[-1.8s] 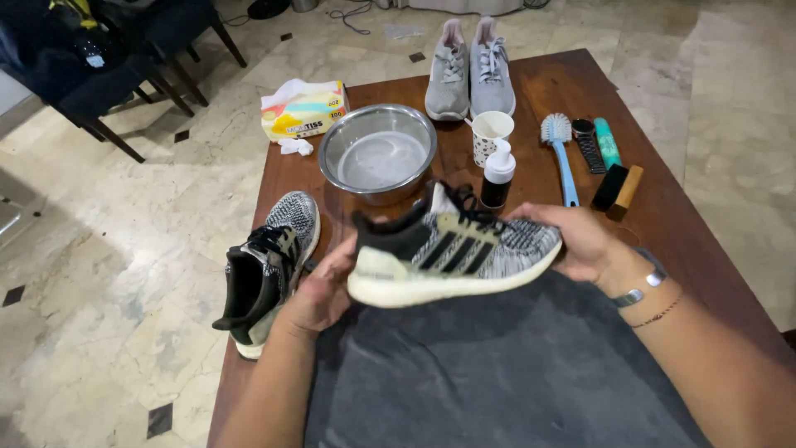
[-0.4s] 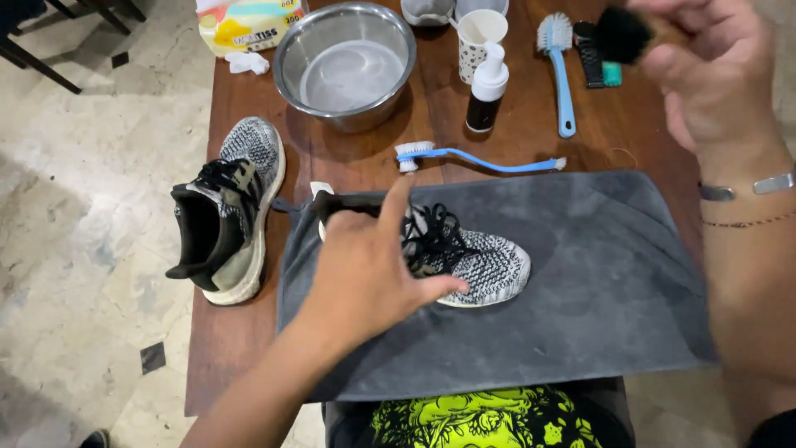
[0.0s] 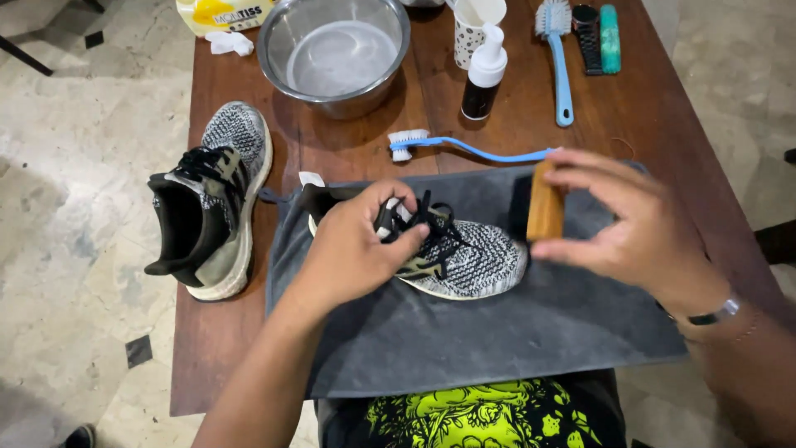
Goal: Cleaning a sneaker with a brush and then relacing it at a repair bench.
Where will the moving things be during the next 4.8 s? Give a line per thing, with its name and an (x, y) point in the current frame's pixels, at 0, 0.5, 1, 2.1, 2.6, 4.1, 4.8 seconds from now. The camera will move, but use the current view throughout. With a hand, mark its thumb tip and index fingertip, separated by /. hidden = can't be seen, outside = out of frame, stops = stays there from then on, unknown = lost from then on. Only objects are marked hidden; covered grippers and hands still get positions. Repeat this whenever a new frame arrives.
black and white knit sneaker: (429, 249) (423, 247) (418, 251) (417, 259) (405, 260) (424, 260) (425, 259)
wooden brush with black bristles: (542, 203) (528, 213) (462, 319) (556, 204) stops
black shoelace: (432, 225) (432, 225) (432, 225) (425, 241) (419, 241) (427, 226) (429, 221)
left hand: (422, 231)/(409, 215) (412, 216)/(408, 209) (414, 218)/(409, 211) (399, 234)/(404, 210) (405, 231)/(409, 210) (415, 246)/(416, 215) (414, 234)/(416, 210)
right hand: (535, 258)/(547, 177) (508, 249)/(531, 186) (463, 390)/(460, 303) (452, 248)/(456, 255) (441, 257)/(415, 246) (439, 211)/(433, 213) (444, 211)/(444, 192)

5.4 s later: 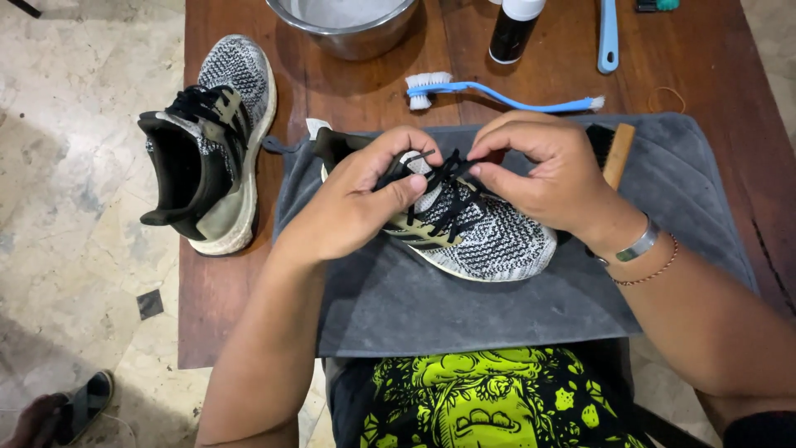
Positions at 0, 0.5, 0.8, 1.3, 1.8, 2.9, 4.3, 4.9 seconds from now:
black and white knit sneaker: (448, 217) (446, 214) (428, 214) (396, 222) (436, 226) (442, 214) stops
black shoelace: (451, 180) (455, 186) (436, 186) (411, 169) (443, 185) (453, 187) (450, 201) (449, 196)
left hand: (422, 182)/(437, 162) (429, 179)/(440, 161) (420, 164)/(441, 159) (389, 152)/(442, 161) (439, 204)/(432, 161) (439, 176)/(441, 153) (432, 213)/(421, 173) (421, 227)/(414, 172)
right hand: (467, 164)/(473, 158) (476, 187)/(484, 178) (456, 220)/(431, 230) (424, 206)/(424, 233) (456, 185)/(446, 143) (463, 194)/(465, 154) (468, 182)/(446, 145) (452, 184)/(445, 133)

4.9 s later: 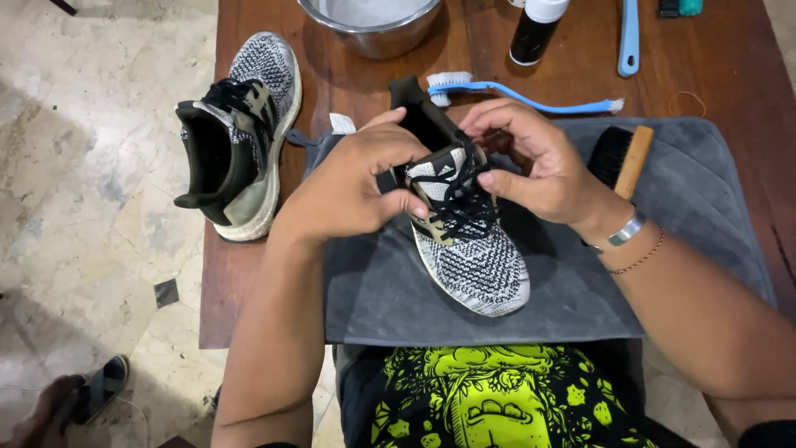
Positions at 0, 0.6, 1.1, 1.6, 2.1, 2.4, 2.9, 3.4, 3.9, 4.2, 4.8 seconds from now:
black and white knit sneaker: (456, 205) (468, 223) (466, 227) (465, 217) (465, 217) (459, 209) stops
black shoelace: (468, 193) (470, 196) (463, 208) (474, 191) (471, 206) (480, 205) (474, 201) (466, 201) (477, 221) (485, 210) (459, 217)
left hand: (440, 221)/(435, 168) (473, 209)/(447, 185) (443, 201)/(459, 186) (464, 205)/(453, 187) (457, 211)/(463, 193) (444, 216)/(459, 192) (464, 206)/(456, 181) (416, 218)/(408, 223) (405, 243)/(410, 223) (449, 247)/(451, 237) (202, 212)/(184, 191)
right hand: (472, 181)/(467, 132) (472, 169)/(466, 145) (468, 206)/(452, 211) (472, 174)/(472, 167) (478, 209)/(476, 214) (492, 183)/(490, 186) (487, 180)/(485, 183) (559, 122)/(554, 132) (604, 122)/(596, 118) (560, 152)/(556, 143) (670, 67)/(669, 60)

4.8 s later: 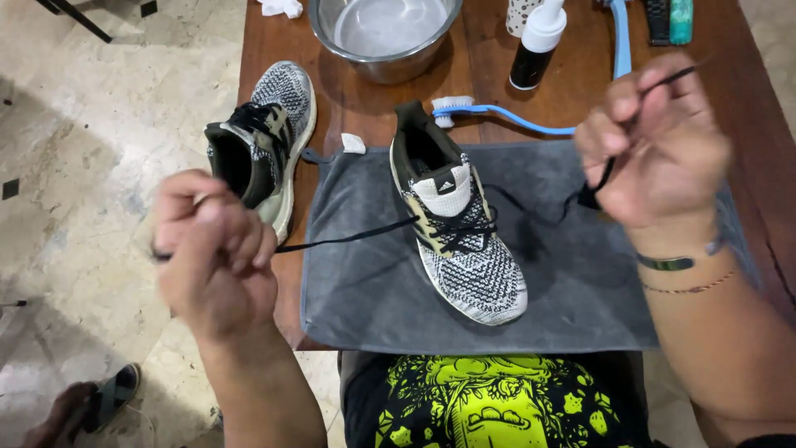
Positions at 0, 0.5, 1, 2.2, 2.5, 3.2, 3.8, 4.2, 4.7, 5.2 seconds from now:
black and white knit sneaker: (455, 220) (457, 220) (443, 224) (437, 221) (445, 214) (452, 215) (462, 219) (462, 218) (473, 220) (472, 222)
black shoelace: (458, 227) (463, 226) (432, 230) (421, 227) (419, 220) (416, 204) (419, 223) (420, 220) (486, 209) (479, 210)
left hand: (230, 220)/(217, 201) (434, 221)/(411, 196) (408, 220)/(409, 203) (418, 224)/(412, 199) (412, 203)/(414, 207) (218, 233)/(230, 245) (223, 225)/(210, 223) (234, 271)/(232, 230) (485, 183)/(503, 166) (463, 196)/(462, 191)
right hand: (648, 95)/(646, 89) (593, 144)/(601, 128) (428, 208)/(434, 215) (441, 197)/(444, 223) (438, 194)/(432, 206) (454, 206)/(439, 158) (467, 188)/(466, 167) (472, 179)/(475, 164) (477, 172)/(479, 167) (475, 193)/(474, 171)

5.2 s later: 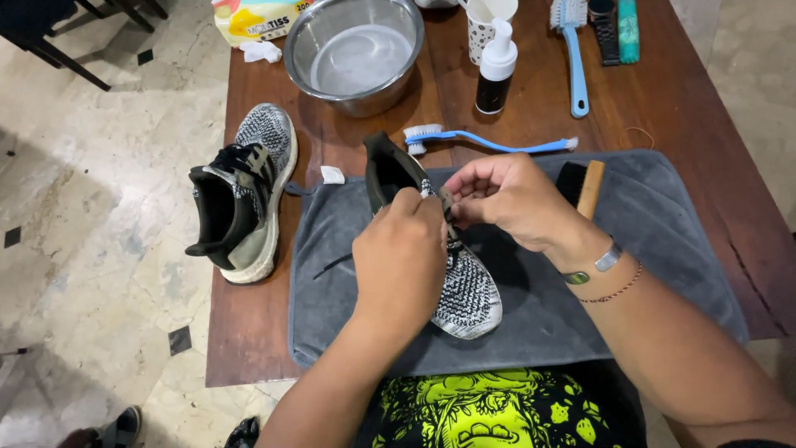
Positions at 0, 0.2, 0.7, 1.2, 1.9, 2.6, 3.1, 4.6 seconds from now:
black and white knit sneaker: (444, 243) (444, 244) (442, 248) (428, 244) (415, 246) stops
black shoelace: (450, 230) (450, 228) (452, 205) (447, 211) (416, 238) stops
left hand: (432, 218)/(431, 214) (434, 207)/(431, 209) (448, 211)/(440, 201) (406, 207)/(428, 204) (333, 235)/(342, 255) (340, 233)/(352, 244) (377, 238)/(374, 227) (385, 231)/(363, 234)
right hand: (446, 215)/(445, 194) (445, 215)/(444, 194) (455, 184)/(455, 186) (637, 93)/(639, 79) (493, 185)/(486, 194) (486, 199)/(484, 201) (457, 205)/(452, 192) (439, 201)/(438, 198)

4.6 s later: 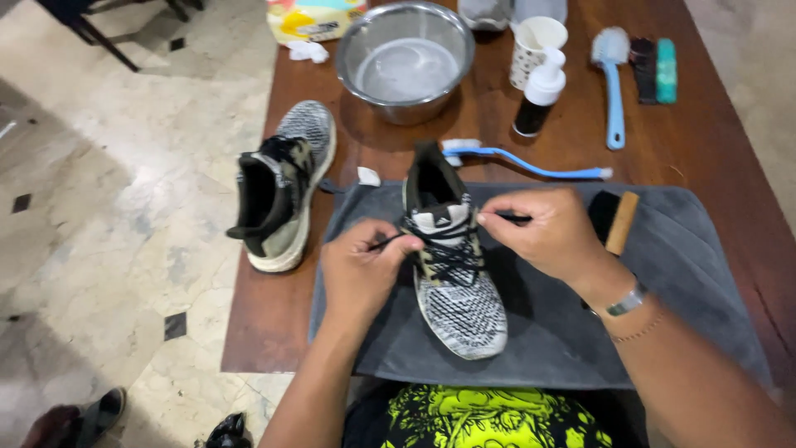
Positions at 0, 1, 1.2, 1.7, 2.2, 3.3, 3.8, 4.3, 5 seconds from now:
black shoelace: (448, 249) (453, 248) (456, 266) (465, 270) (449, 249) (448, 239) (457, 244) (460, 245) (460, 251)
left hand: (420, 237)/(397, 237) (338, 284)/(349, 294) (464, 348)/(457, 341) (419, 252)/(460, 238) (437, 238)/(431, 232) (415, 245)/(413, 250) (447, 241)/(443, 240) (460, 241)/(459, 243) (468, 246)/(460, 231)
right hand: (478, 214)/(478, 210) (602, 238)/(567, 255) (515, 302)/(477, 256) (482, 248)/(452, 274) (470, 234)/(466, 233) (485, 229)/(486, 229) (476, 220)/(475, 221) (466, 228)/(466, 225) (463, 237)/(458, 238)

